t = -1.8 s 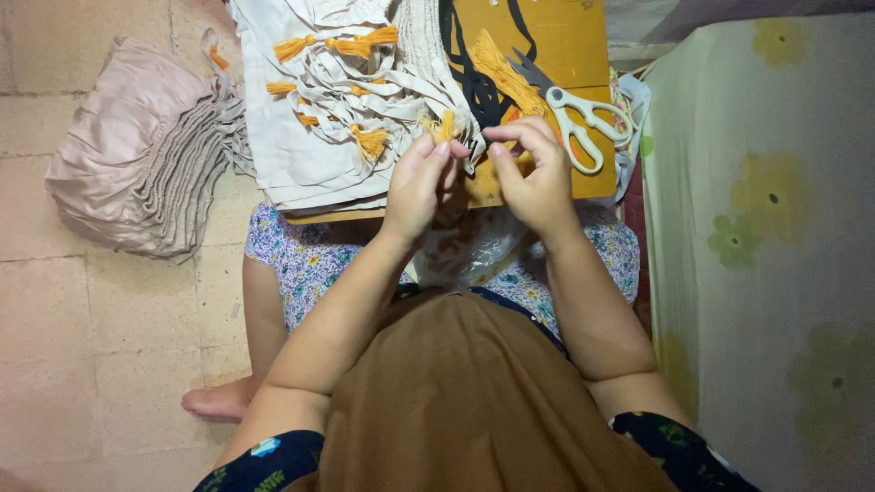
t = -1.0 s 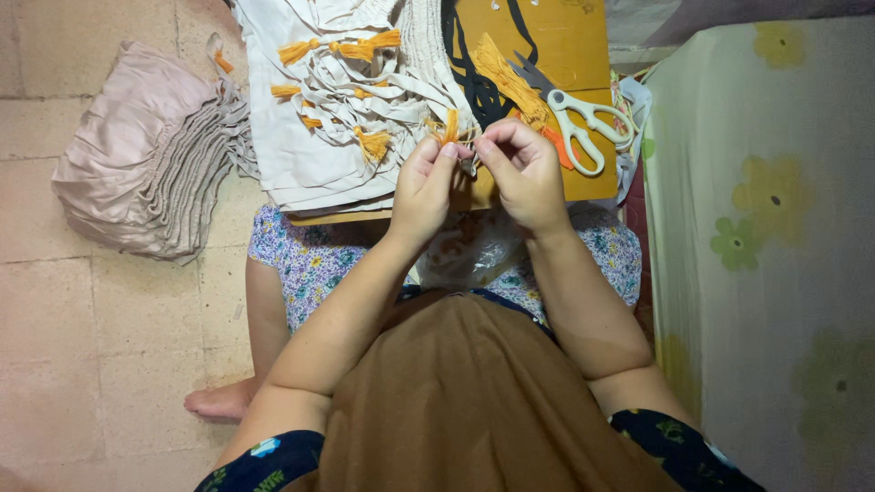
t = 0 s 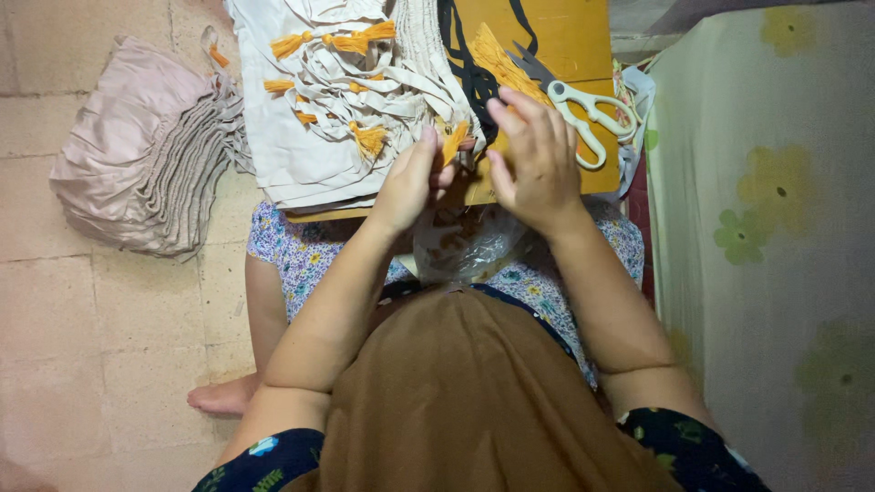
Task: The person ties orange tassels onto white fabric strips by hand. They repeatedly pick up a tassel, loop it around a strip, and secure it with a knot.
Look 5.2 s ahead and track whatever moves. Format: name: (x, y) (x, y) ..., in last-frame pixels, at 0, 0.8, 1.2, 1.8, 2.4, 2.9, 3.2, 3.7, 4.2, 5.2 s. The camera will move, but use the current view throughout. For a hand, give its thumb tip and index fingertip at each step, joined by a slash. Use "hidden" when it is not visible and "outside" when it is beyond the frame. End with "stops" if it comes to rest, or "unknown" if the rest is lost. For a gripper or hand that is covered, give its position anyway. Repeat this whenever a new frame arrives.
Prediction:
orange tassel: (454, 139) (464, 162) (474, 155) (471, 155) (467, 155) (474, 153) (459, 150) (460, 147) (469, 155) (457, 112)
left hand: (430, 126)/(436, 167) (450, 188)/(475, 187) (464, 173)/(485, 176) (473, 164)/(482, 187) (468, 155)/(480, 178) (440, 187)/(460, 180) (456, 158)/(460, 110) (461, 153)/(477, 170) (468, 169)/(466, 181) (411, 129)/(422, 122)
right hand: (494, 152)/(495, 104) (468, 111)/(460, 111) (478, 112)/(468, 108) (468, 156)/(460, 133) (462, 168)/(469, 141) (485, 133)/(478, 120) (465, 147)/(458, 136) (458, 144)/(457, 132) (469, 157)/(463, 142) (473, 86)/(474, 84)

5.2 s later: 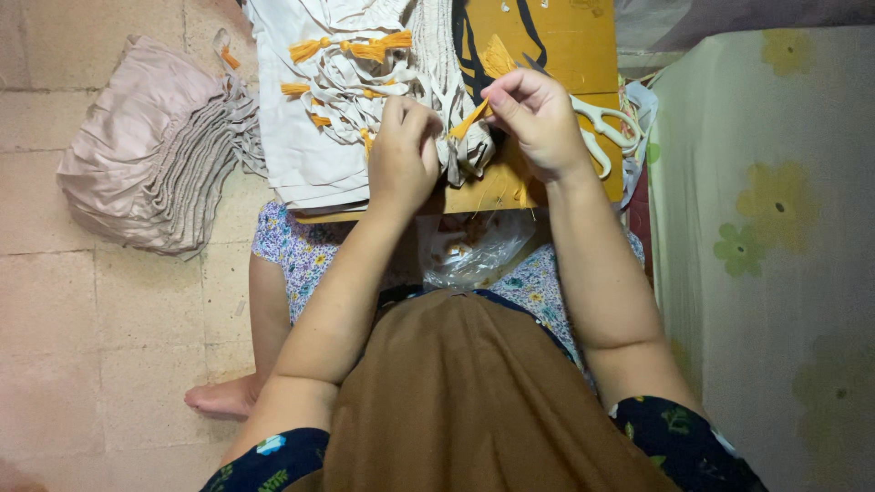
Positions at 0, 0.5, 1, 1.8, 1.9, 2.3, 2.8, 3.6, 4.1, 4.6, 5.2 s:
orange tassel: (469, 120) (493, 125) (496, 155) (489, 166) (489, 168) (490, 170) (484, 173) (495, 176) (495, 175) (477, 184) hidden
left hand: (422, 136)/(434, 129) (430, 102)/(424, 112) (441, 130)/(462, 132) (493, 177)/(484, 178) (493, 178)/(482, 182) (491, 174)/(478, 181) (488, 174)/(477, 144) (494, 179)/(493, 180) (486, 183)/(490, 180) (485, 186)/(487, 181) (491, 182)/(494, 197)
right hand: (486, 96)/(486, 94) (515, 103)/(512, 102) (512, 134)/(511, 135) (489, 161)/(488, 155) (492, 164)/(489, 159) (545, 156)/(486, 164) (535, 163)/(480, 165) (496, 185)/(505, 181) (501, 185)/(504, 168) (501, 178)/(497, 176) (496, 183)/(494, 183)

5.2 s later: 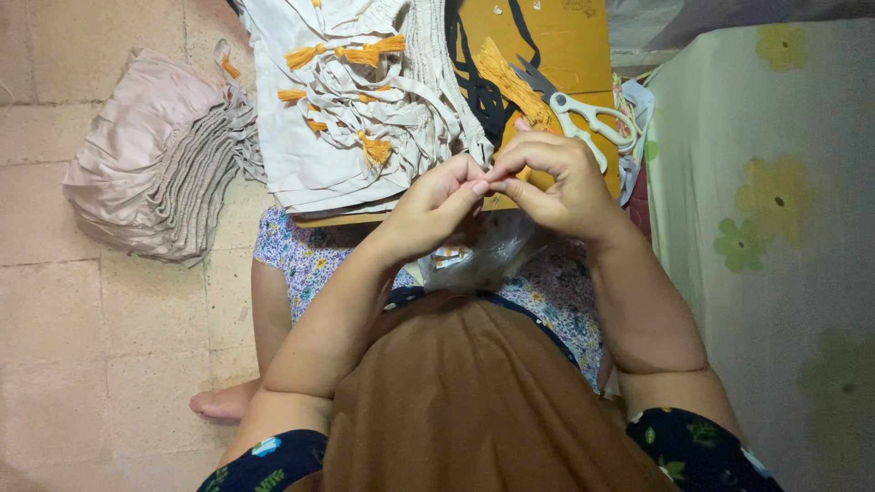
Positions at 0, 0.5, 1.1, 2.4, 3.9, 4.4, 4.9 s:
orange tassel: hidden hidden (460, 166) (478, 107) (469, 138) (468, 143) (475, 160)
white fabric strip: hidden hidden hidden (484, 156) (466, 158) (466, 162) (477, 151)
left hand: (484, 182)/(487, 196) (485, 184)/(488, 195) (459, 169)/(462, 177) (471, 108)/(474, 119) (459, 140)/(467, 145) (460, 145)/(468, 149) (470, 160)/(468, 165)
right hand: (488, 182)/(485, 182) (489, 182)/(490, 182) (481, 218)/(479, 209) (526, 65)/(540, 62) (486, 142)/(482, 123) (466, 164)/(473, 154) (480, 165)/(486, 163)

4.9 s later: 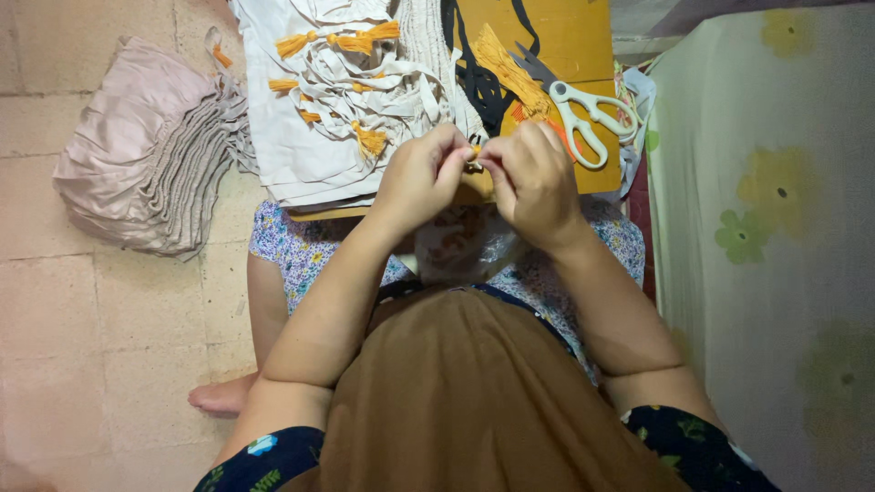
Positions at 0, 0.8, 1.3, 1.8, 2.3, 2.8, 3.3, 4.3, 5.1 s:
orange tassel: (473, 152) (473, 133) (481, 145) (475, 134) (463, 140) (471, 138) (467, 144) (450, 167) (468, 177)
white fabric strip: (474, 142) (472, 145) (474, 163) (478, 159) (470, 153) (473, 155) (472, 160) (475, 142) (478, 145)
left hand: (468, 152)/(465, 157) (465, 131)/(467, 145) (475, 144)/(480, 153) (473, 133)/(477, 144) (481, 165)/(458, 141) (463, 143)/(460, 142) (457, 137)/(458, 143) (478, 168)/(476, 171) (477, 170)/(475, 179)
right hand: (478, 158)/(484, 155) (477, 152)/(469, 162) (480, 154)/(472, 141) (474, 140)/(473, 142) (474, 126)/(475, 130) (472, 127)/(475, 132) (472, 144)/(469, 143) (480, 159)/(477, 158) (483, 162)/(482, 159)

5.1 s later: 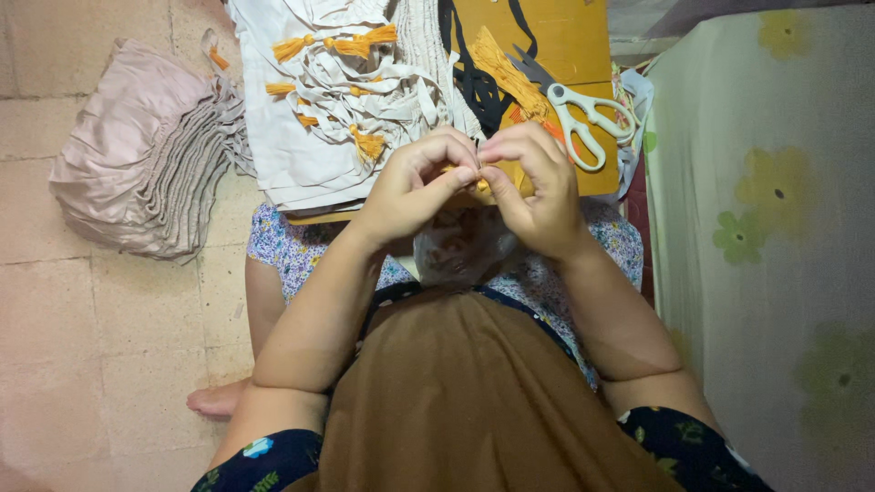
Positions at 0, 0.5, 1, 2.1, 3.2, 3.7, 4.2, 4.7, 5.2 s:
orange tassel: (468, 178) (463, 182) (465, 182) (459, 175) (447, 151) (447, 179) (449, 182) (452, 177) (445, 170)
white fabric strip: (477, 146) (480, 153) (479, 160) (469, 147) hidden hidden hidden (454, 150) (453, 149)
left hand: (476, 171)/(475, 180) (480, 175)/(473, 186) (477, 177)/(470, 188) (446, 156)/(446, 163) (436, 162)/(439, 166) (441, 164)/(441, 171) (447, 171)/(444, 178) (442, 163)/(440, 174) (454, 174)/(447, 166)
right hand: (482, 164)/(482, 160) (502, 153)/(499, 151) (490, 184)/(487, 157) (479, 175)/(476, 180) (445, 167)/(448, 163) (449, 164)/(449, 168) (451, 168)/(452, 173) (467, 154)/(461, 157) (467, 157)/(463, 160)

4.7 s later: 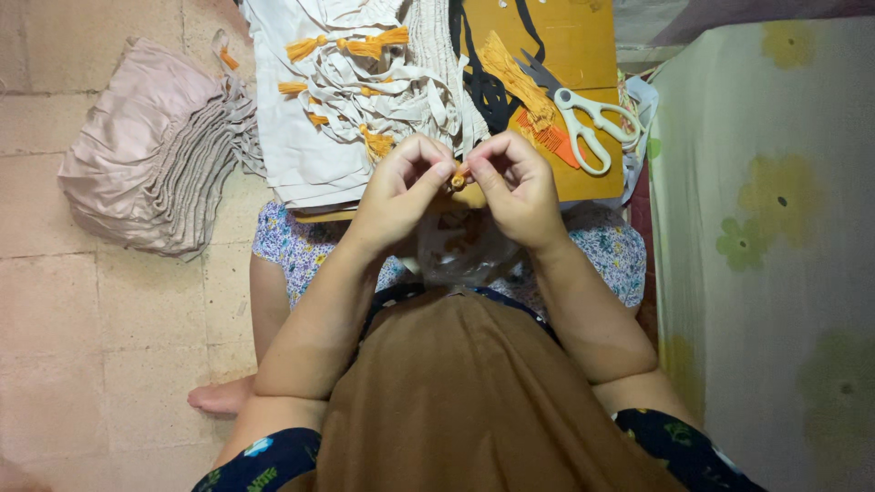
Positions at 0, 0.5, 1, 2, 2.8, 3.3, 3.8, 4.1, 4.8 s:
left hand: (449, 163)/(447, 174) (461, 175)/(454, 167) (446, 163)/(436, 147) (446, 163)/(462, 145) (454, 167)/(457, 169) (471, 181)/(467, 160) (466, 177)/(472, 180) (457, 174)/(457, 176) (455, 179)/(461, 170)
right hand: (474, 155)/(468, 158) (475, 158)/(470, 161) (489, 144)/(476, 139) (464, 166)/(465, 164) (479, 163)/(475, 165) (480, 167)/(481, 169) (475, 181)/(476, 181) (472, 170)/(474, 172) (482, 157)/(487, 164)

